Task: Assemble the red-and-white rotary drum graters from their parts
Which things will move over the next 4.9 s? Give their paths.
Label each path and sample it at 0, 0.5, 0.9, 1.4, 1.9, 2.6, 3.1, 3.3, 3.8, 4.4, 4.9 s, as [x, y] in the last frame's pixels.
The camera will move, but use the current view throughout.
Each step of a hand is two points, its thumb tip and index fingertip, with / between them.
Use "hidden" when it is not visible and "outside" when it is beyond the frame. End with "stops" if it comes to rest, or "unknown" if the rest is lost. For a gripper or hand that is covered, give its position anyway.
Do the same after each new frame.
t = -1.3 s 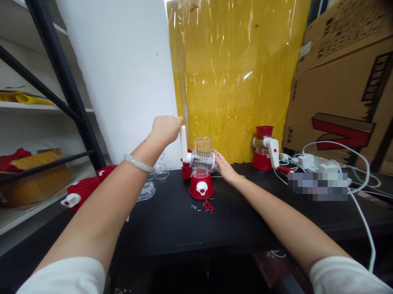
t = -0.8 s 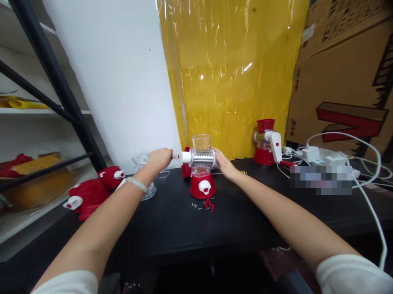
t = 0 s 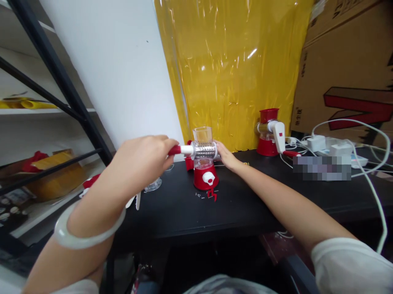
left hand: [172, 159]/[174, 151] [168, 123]/[168, 123] [173, 166]/[174, 164] [167, 173]/[168, 172] [168, 119]/[170, 118] [170, 183]/[168, 182] [166, 164]/[163, 162] [166, 132]/[166, 128] [165, 133]/[168, 132] [170, 188]/[168, 188] [172, 152]/[172, 142]

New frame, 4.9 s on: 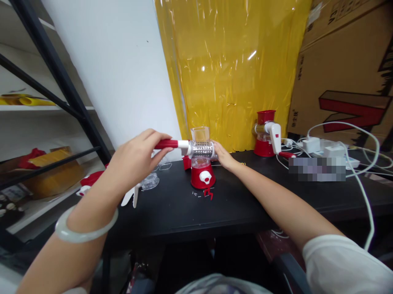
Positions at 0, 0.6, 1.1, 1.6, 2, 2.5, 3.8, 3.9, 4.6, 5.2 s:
left hand: [169, 150]/[170, 141] [166, 128]/[164, 115] [168, 157]/[165, 153] [167, 191]/[169, 183] [164, 131]/[168, 130] [167, 124]/[168, 123] [157, 126]/[162, 144] [155, 118]/[162, 134] [163, 132]/[163, 139] [166, 178]/[161, 182]

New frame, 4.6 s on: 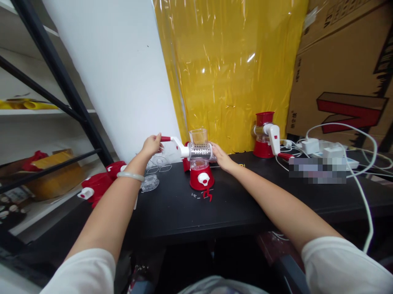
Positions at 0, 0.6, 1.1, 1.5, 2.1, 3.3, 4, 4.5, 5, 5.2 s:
left hand: [163, 134]/[163, 142] [166, 180]/[161, 183] [162, 161]/[160, 154] [162, 128]/[159, 119] [164, 142]/[161, 139] unknown

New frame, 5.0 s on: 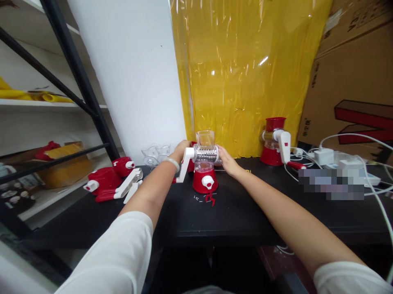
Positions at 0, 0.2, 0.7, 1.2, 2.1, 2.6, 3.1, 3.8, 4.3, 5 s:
red square food pusher: [192, 145] [191, 141] [187, 105] [199, 122] [201, 127] [201, 122] [188, 108] [200, 116] [201, 121] [202, 126]
left hand: [193, 149]/[193, 148] [188, 144]/[189, 143] [181, 112]/[176, 111] [187, 124]/[187, 123] [200, 134]/[196, 118] [199, 128]/[193, 112] [193, 120]/[178, 98] [192, 121]/[187, 110] [197, 127]/[195, 113] [203, 132]/[199, 120]
right hand: [219, 150]/[213, 145] [219, 150]/[213, 145] [226, 137]/[222, 130] [197, 116]/[195, 107] [202, 125]/[206, 117] [202, 119]/[205, 112] [192, 115]/[201, 95] [195, 120]/[209, 97] [199, 124]/[211, 95] [200, 122]/[204, 108]

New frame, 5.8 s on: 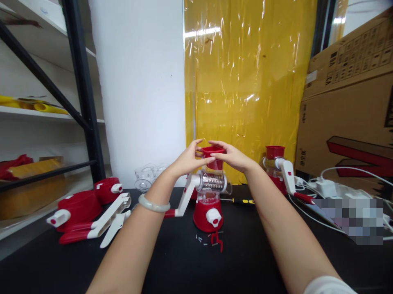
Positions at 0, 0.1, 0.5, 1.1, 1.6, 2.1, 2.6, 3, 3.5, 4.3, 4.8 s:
red-and-white rotary drum grater: [209, 194] [209, 194] [209, 194] [209, 194] [209, 194] [209, 194] [209, 194] [209, 194] [209, 194] [214, 163] [244, 160]
red square food pusher: [213, 157] [213, 159] [213, 162] [212, 164] [212, 165] [212, 166] [212, 166] [213, 165] [213, 165] [202, 136] [240, 132]
left hand: [212, 160]/[206, 140] [212, 161]/[206, 140] [213, 165]/[208, 143] [213, 166]/[208, 143] [213, 167]/[208, 144] [215, 168]/[208, 146] [215, 167]/[209, 147] [210, 187]/[213, 158] [206, 190]/[212, 174] [214, 156]/[212, 146] [240, 167]/[244, 152]
right hand: [210, 155]/[207, 143] [210, 156]/[206, 145] [210, 159]/[205, 148] [211, 161]/[205, 151] [212, 163]/[204, 153] [214, 164]/[205, 152] [213, 154]/[205, 152] [212, 154]/[206, 151] [212, 151]/[208, 147] [202, 155]/[210, 142] [233, 152]/[235, 147]

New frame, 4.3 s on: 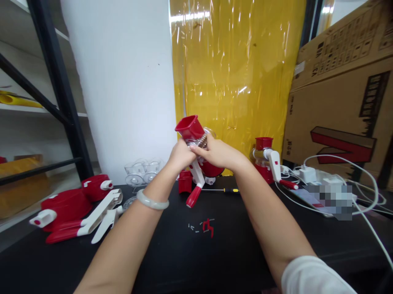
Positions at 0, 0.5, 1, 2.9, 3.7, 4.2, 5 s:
red-and-white rotary drum grater: [203, 155] [232, 152] [249, 161] [245, 163] [244, 166] stops
red square food pusher: [190, 128] [228, 124] [247, 138] [244, 144] stops
left hand: [203, 149]/[202, 139] [228, 158]/[233, 144] [250, 163]/[251, 153] [199, 176]/[202, 158] [118, 191]/[120, 181] [128, 210]/[123, 201] [103, 218]/[100, 215]
right hand: [190, 147]/[199, 135] [221, 144]/[224, 139] [239, 150]/[244, 150] [238, 148]/[248, 148] [236, 142]/[246, 140] [234, 141]/[241, 138] [228, 145]/[235, 141]

